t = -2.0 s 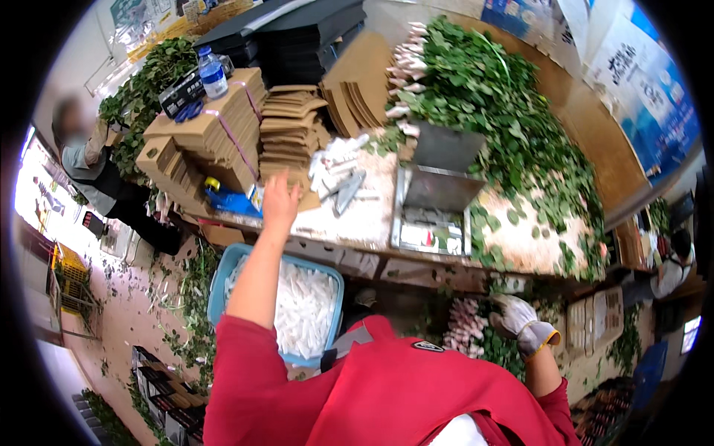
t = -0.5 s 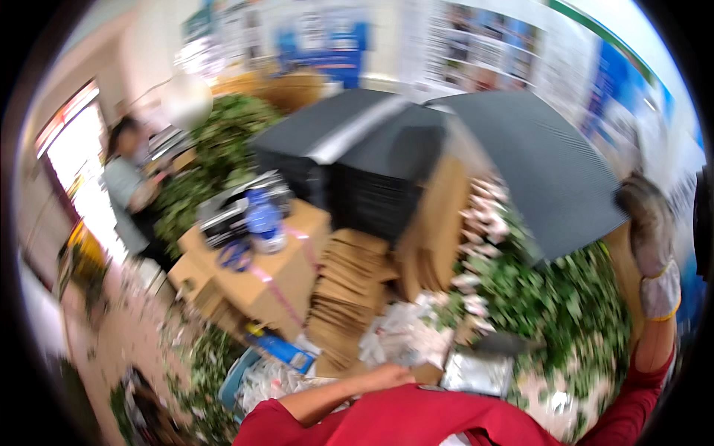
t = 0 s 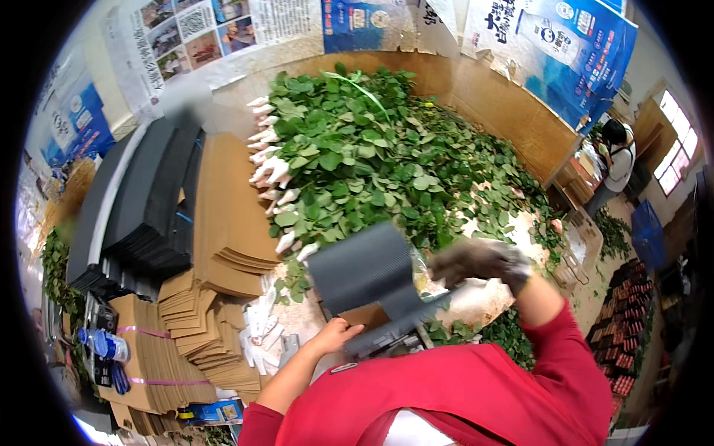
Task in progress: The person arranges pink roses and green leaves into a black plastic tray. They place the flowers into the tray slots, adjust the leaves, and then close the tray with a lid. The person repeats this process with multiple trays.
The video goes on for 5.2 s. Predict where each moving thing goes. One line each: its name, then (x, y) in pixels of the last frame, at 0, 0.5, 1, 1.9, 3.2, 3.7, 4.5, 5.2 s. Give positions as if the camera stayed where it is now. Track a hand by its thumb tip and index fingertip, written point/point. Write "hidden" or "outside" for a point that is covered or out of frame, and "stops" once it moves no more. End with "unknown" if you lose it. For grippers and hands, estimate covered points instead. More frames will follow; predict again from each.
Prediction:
black corrugated wrapping sheet: (377, 290) (366, 304) (370, 303) (371, 305) (368, 290) stops
small brown cardboard piece: (364, 318) (362, 305) (362, 301) (352, 312) stops
single leafy pink rose: hidden hidden hidden hidden (363, 168) (347, 165) (354, 172) (370, 136)
left hand: (362, 327)/(361, 327) (358, 343)/(348, 318) (352, 340)/(348, 318) (360, 338)/(359, 321) (355, 339)/(357, 327) (352, 342)/(357, 332) (309, 221)/(303, 206) (329, 172)/(328, 148)
right hand: (456, 271)/(432, 273) (386, 322)/(396, 323) (384, 317)/(397, 321) (391, 339)/(394, 330) (370, 170)/(368, 166) (374, 145)/(370, 140) (337, 148)/(337, 146) (390, 141)/(385, 112)

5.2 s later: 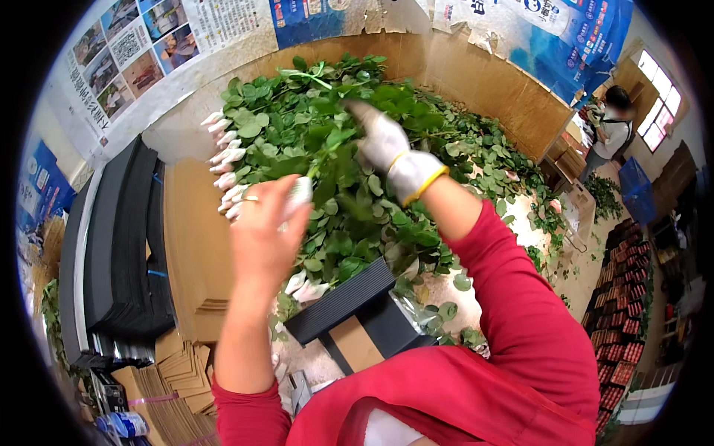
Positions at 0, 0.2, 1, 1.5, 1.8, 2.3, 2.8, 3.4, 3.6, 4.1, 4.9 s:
single leafy pink rose: (332, 151) (400, 247) (400, 339) stops
single leafy pink rose: hidden hidden hidden (303, 170) (341, 233) (356, 265) hidden hidden hidden hidden hidden
bunch of leafy pink roses: hidden hidden hidden hidden hidden hidden (251, 165) (305, 188) (310, 116) (299, 135) (302, 135)
white mesh bud sleeves: hidden hidden hidden hidden hidden hidden (207, 174) (244, 229) (223, 127) (240, 140) (232, 146)
left hand: (290, 211)/(281, 182) (356, 312)/(362, 302) (364, 380)/(360, 365) (362, 377)/(360, 362) (363, 380)/(361, 360) (361, 384)/(362, 366) (293, 368)/(297, 360) (230, 225)/(231, 210) (227, 222)/(223, 204) (238, 154)/(238, 128) (240, 176)/(237, 157)
right hand: (357, 149)/(345, 114) (449, 175)/(426, 149) (311, 125)/(307, 123) (326, 133)/(322, 133) (399, 205)/(393, 200) (383, 242)/(376, 231) (249, 164)/(247, 158) (261, 208)/(242, 199) (250, 128)/(243, 116) (270, 149)/(255, 128) (272, 147)/(262, 113)

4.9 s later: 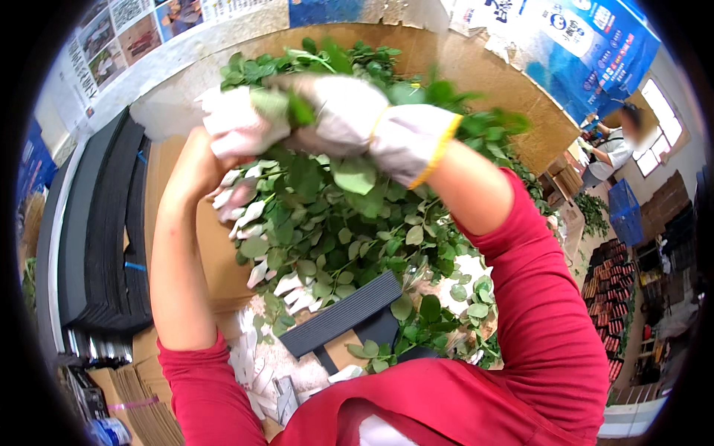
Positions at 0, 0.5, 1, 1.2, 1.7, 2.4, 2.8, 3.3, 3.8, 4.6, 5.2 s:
single leafy pink rose: (393, 351) (393, 351) (371, 364) (383, 361) (364, 370) stops
bunch of leafy pink roses: (324, 120) (579, 48) (460, 321) (395, 326) (388, 329) (382, 333) (374, 333) (379, 336) (376, 337) (374, 340) (376, 343)
white mesh bud sleeves: (240, 123) (315, 234) (401, 339) (357, 341) (359, 344) (353, 347) (342, 348) (344, 352) (341, 353) (323, 378) (310, 395)
left hand: (243, 159)/(243, 136) (270, 231)/(261, 221) (353, 383)/(351, 366) (361, 379)/(359, 363) (365, 384)/(363, 363) (359, 380)/(353, 364) (354, 369)/(342, 349) (354, 372)/(345, 349) (348, 365)/(335, 346) (327, 394)/(314, 389) (306, 398)/(298, 396)
right hand: (291, 130)/(283, 88) outside (418, 325)/(399, 310) (385, 338)/(380, 330) (395, 336)/(370, 328) (386, 337)/(363, 334) (379, 331)/(357, 324) (369, 328)/(348, 326) (386, 353)/(357, 344) stops

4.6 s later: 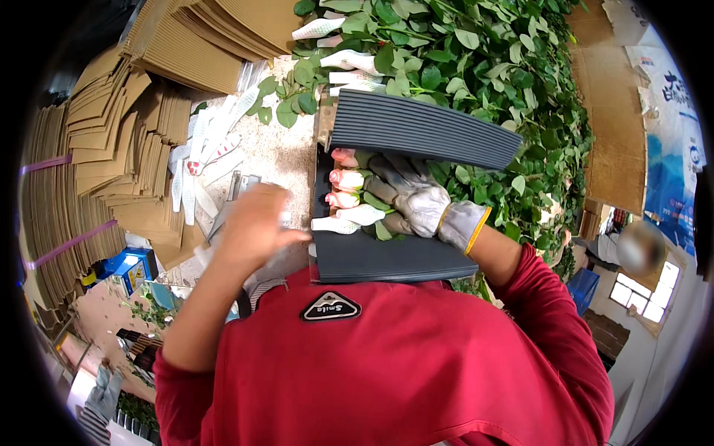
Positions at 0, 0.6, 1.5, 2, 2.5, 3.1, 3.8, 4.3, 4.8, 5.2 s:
white mesh bud sleeves: (300, 202) (269, 216) hidden hidden hidden hidden hidden hidden hidden hidden
left hand: (294, 227)/(282, 210) (262, 218)/(252, 209) (335, 229)/(335, 210) (333, 236)/(351, 198) (335, 235)/(346, 204) (338, 231)/(355, 194) (337, 197)/(347, 179) (337, 199)/(343, 171) (342, 201)/(348, 171) (311, 205)/(310, 176)
right hand: (391, 221)/(365, 182) (389, 223)/(367, 183) (389, 224)/(367, 185) (397, 216)/(374, 183) (396, 231)/(384, 219) (394, 230)/(383, 214) (421, 207)/(420, 198) (386, 171)/(382, 153) (379, 171)/(371, 148) (416, 216)/(412, 193)

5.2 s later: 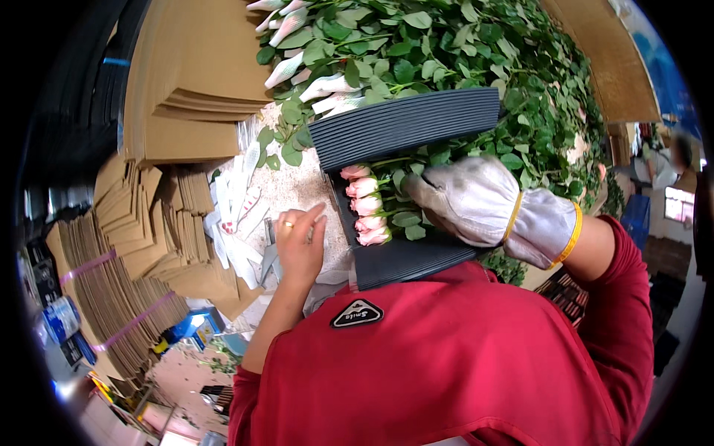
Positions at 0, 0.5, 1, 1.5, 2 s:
left hand: (342, 228)/(332, 203) (376, 227)/(370, 201) stops
right hand: (434, 207)/(423, 187) (395, 206)/(397, 199) (407, 226)/(399, 216) (407, 209)/(408, 205) (401, 181)/(394, 173)

